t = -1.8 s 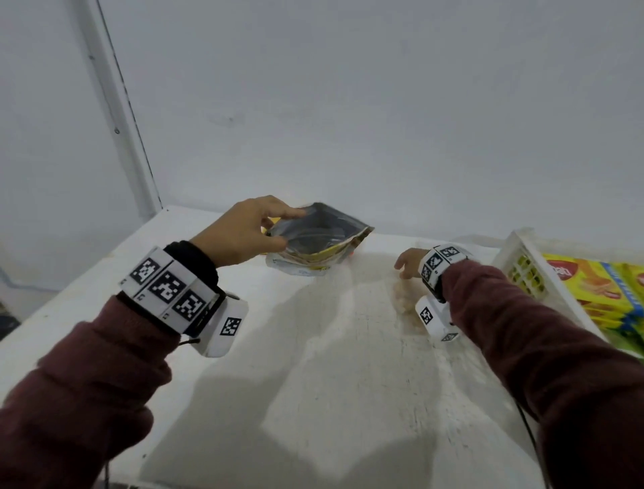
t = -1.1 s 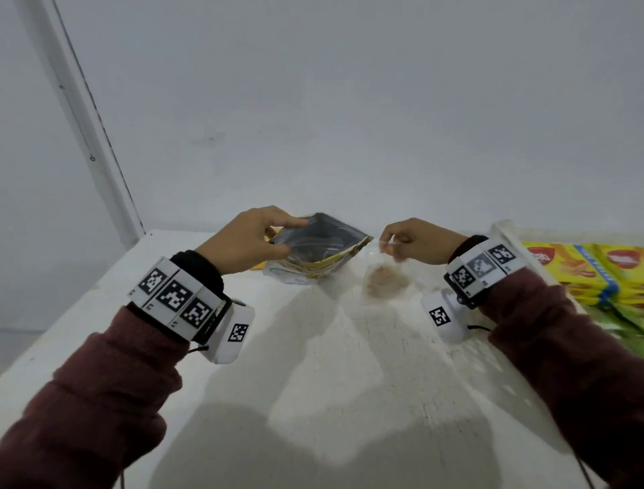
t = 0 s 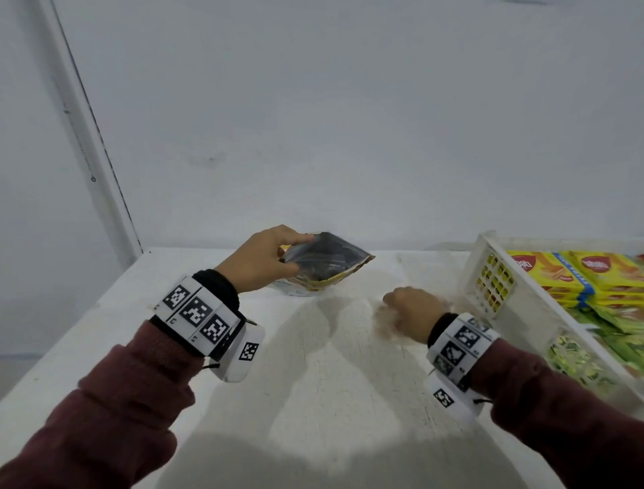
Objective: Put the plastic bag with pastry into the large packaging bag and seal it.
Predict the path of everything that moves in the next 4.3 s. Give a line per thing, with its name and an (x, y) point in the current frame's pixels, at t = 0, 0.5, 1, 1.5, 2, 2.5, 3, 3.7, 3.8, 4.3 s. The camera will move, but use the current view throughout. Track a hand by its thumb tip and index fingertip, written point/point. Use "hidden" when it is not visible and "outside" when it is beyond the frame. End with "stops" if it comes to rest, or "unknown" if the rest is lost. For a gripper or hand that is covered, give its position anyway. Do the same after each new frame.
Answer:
jackfruit chips pouch: (322, 263) (323, 277) (319, 274) (324, 278) (335, 271) (336, 271) (335, 272) (334, 269) stops
clear plastic bag with pastry: (388, 321) (335, 226) hidden hidden hidden hidden hidden hidden hidden hidden
clear plastic bag with pastry: hidden hidden hidden hidden hidden (420, 343) (410, 347) (406, 319) (406, 318) (399, 321)
left hand: (296, 265)/(319, 234) (310, 263)/(321, 241) (317, 264)/(333, 229) (310, 249)/(335, 234) (308, 238)/(327, 225) (315, 247)/(331, 226) (314, 249)/(328, 226) (313, 247)/(327, 224) (312, 247)/(327, 224) (307, 248)/(326, 223)
right hand: (395, 315)/(389, 310) (343, 232)/(348, 202) (322, 282)/(318, 265) (339, 271)/(318, 267) (430, 253)/(408, 247) (420, 318)/(402, 307) (411, 311)/(413, 311) (405, 277)/(390, 267) (404, 280)/(390, 277) (384, 327)/(387, 297)

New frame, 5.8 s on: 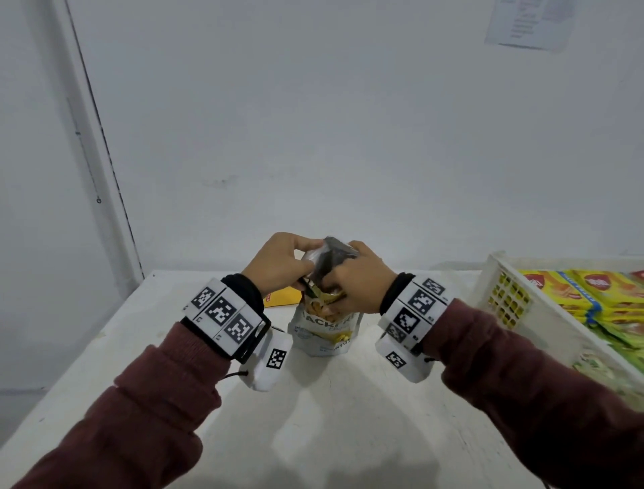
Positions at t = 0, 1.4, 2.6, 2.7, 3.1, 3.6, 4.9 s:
jackfruit chips pouch: (326, 308) (343, 305) (344, 305) (343, 306) (345, 307) (343, 312) (344, 332)
left hand: (308, 260)/(328, 240) (340, 276)/(328, 220) (339, 273)/(336, 262) (335, 270)/(334, 262) (348, 278)/(336, 261) (341, 295)/(340, 275) (315, 249)/(323, 259)
right hand: (320, 307)/(326, 289) (337, 280)/(334, 277) (357, 274)/(347, 263) (356, 274)/(346, 265) (357, 273)/(347, 262) (347, 318)/(343, 287) (326, 251)/(322, 251)

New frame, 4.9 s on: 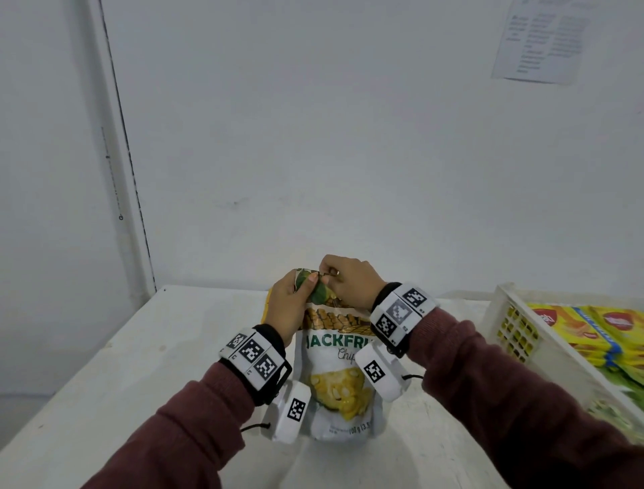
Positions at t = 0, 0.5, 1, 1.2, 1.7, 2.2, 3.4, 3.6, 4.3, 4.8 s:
jackfruit chips pouch: (338, 358) (341, 357) (338, 355) (338, 355) (337, 355) (338, 354) (354, 318) (367, 311) (388, 281) (379, 287)
yellow Pina biscuit pouch: (281, 298) (281, 298) (281, 298) (281, 298) (281, 298) (281, 298) (281, 298) (281, 298) (308, 293) (317, 312)
left hand: (313, 273)/(320, 282) (312, 273)/(317, 282) (305, 274)/(310, 282) (304, 274)/(310, 283) (304, 274)/(309, 282) (317, 277)/(315, 281) (339, 354)/(343, 326) (353, 335)/(353, 316) (336, 308)/(327, 294) (319, 332)/(323, 316)
right hand: (324, 274)/(321, 275) (338, 272)/(339, 275) (353, 275)/(355, 283) (355, 275)/(355, 282) (367, 281)/(368, 287) (370, 285)/(372, 289) (350, 336)/(347, 315) (364, 329)/(360, 310) (393, 286)/(385, 277) (385, 293)/(374, 282)

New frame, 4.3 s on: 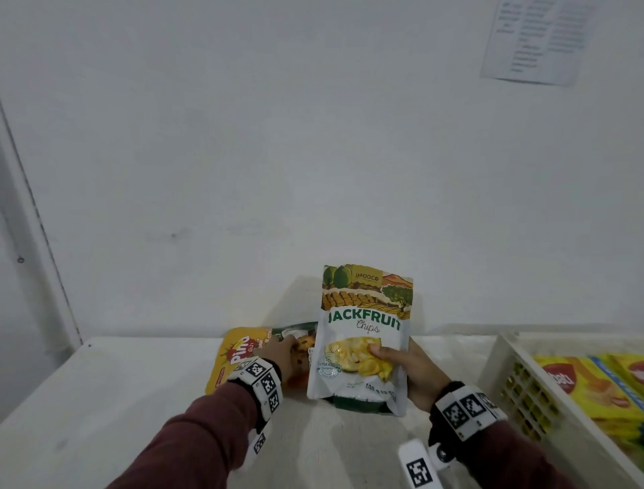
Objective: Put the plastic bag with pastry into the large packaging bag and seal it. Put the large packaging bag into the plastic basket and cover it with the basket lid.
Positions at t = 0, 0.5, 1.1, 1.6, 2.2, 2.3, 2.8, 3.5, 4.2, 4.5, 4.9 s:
jackfruit chips pouch: (362, 339) (349, 350) (336, 383) (319, 431) outside outside (483, 479) outside outside outside outside
yellow Pina biscuit pouch: (260, 357) (267, 391) (214, 465) (196, 463) outside outside (305, 432) outside outside outside outside
left hand: (303, 362)/(294, 341) (277, 403)/(285, 376) (213, 455)/(228, 433) (205, 436)/(176, 449) (188, 488)/(187, 469) (189, 483)/(188, 455) (277, 419)/(273, 371) outside/(577, 380) outside/(615, 335) outside outside/(640, 399)
right hand: (367, 354)/(360, 327) (356, 368)/(345, 337) (343, 406)/(335, 359) (309, 435)/(315, 403) outside/(329, 463) outside/(335, 459) (491, 485)/(500, 424) outside outside outside outside

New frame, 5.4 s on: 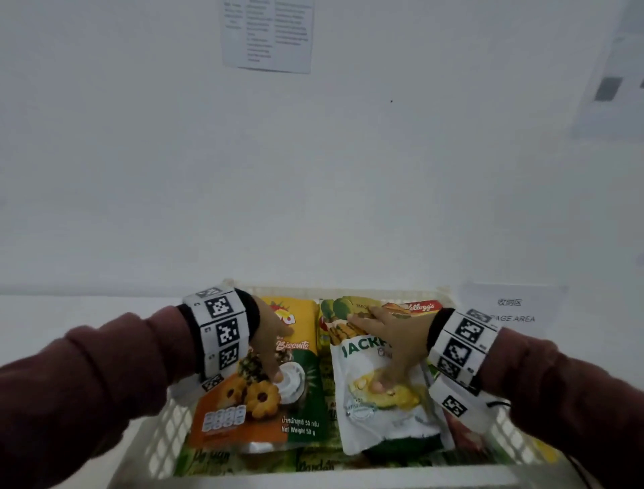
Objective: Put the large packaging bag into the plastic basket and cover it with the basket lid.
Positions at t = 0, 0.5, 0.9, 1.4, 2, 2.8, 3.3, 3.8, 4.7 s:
jackfruit chips pouch: (382, 377) (375, 372) (78, 298) stops
yellow Pina biscuit pouch: (265, 377) (268, 371) outside stops
white plastic basket of snacks: (337, 408) (337, 408) (337, 408) (349, 403) (249, 413) (3, 433) (87, 360) (117, 344) (117, 324)
left hand: (285, 374)/(292, 324) (283, 380)/(293, 321) (223, 299)/(207, 284) (186, 381)/(167, 385) (2, 426)/outside outside outside outside outside
right hand: (372, 386)/(347, 314) (366, 391)/(345, 319) (453, 307)/(452, 276) (483, 352)/(519, 362) (398, 333)/(432, 337) (134, 348)/(142, 347) (159, 302)/(164, 302) (164, 289)/(166, 293) (188, 375)/(201, 365)

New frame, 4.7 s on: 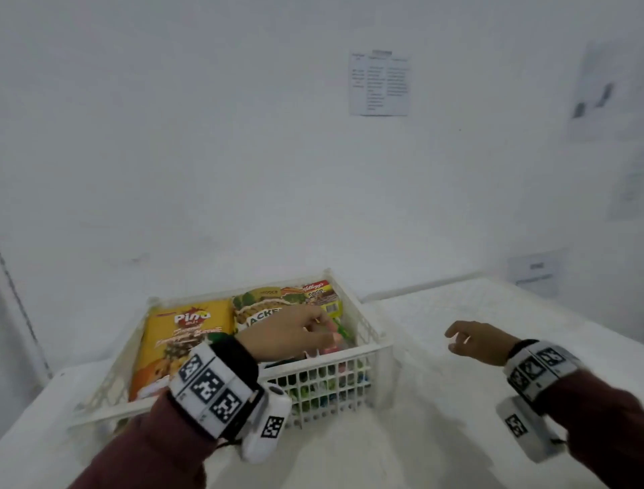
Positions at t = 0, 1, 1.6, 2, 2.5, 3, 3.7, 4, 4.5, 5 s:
translucent lattice basket lid: (458, 318) (458, 318) (469, 320) (480, 308) (463, 293) (377, 318) (267, 327) (263, 330) stops
left hand: (333, 333)/(329, 333) (438, 335)/(413, 324) (407, 336)/(407, 340) (427, 320)/(426, 318) (411, 299)/(387, 290) (291, 357)/(252, 346) (117, 364)/(95, 359) (107, 379)/(88, 372) (127, 337)/(115, 359) (128, 339)/(122, 351)
right hand: (444, 345)/(442, 338) (575, 336)/(573, 312) (556, 313)/(561, 302) (574, 305)/(569, 293) (539, 290)/(557, 289) (468, 299)/(485, 296) (369, 301)/(392, 307) (358, 306)/(386, 316) (362, 310)/(381, 313) (361, 312)/(371, 313)

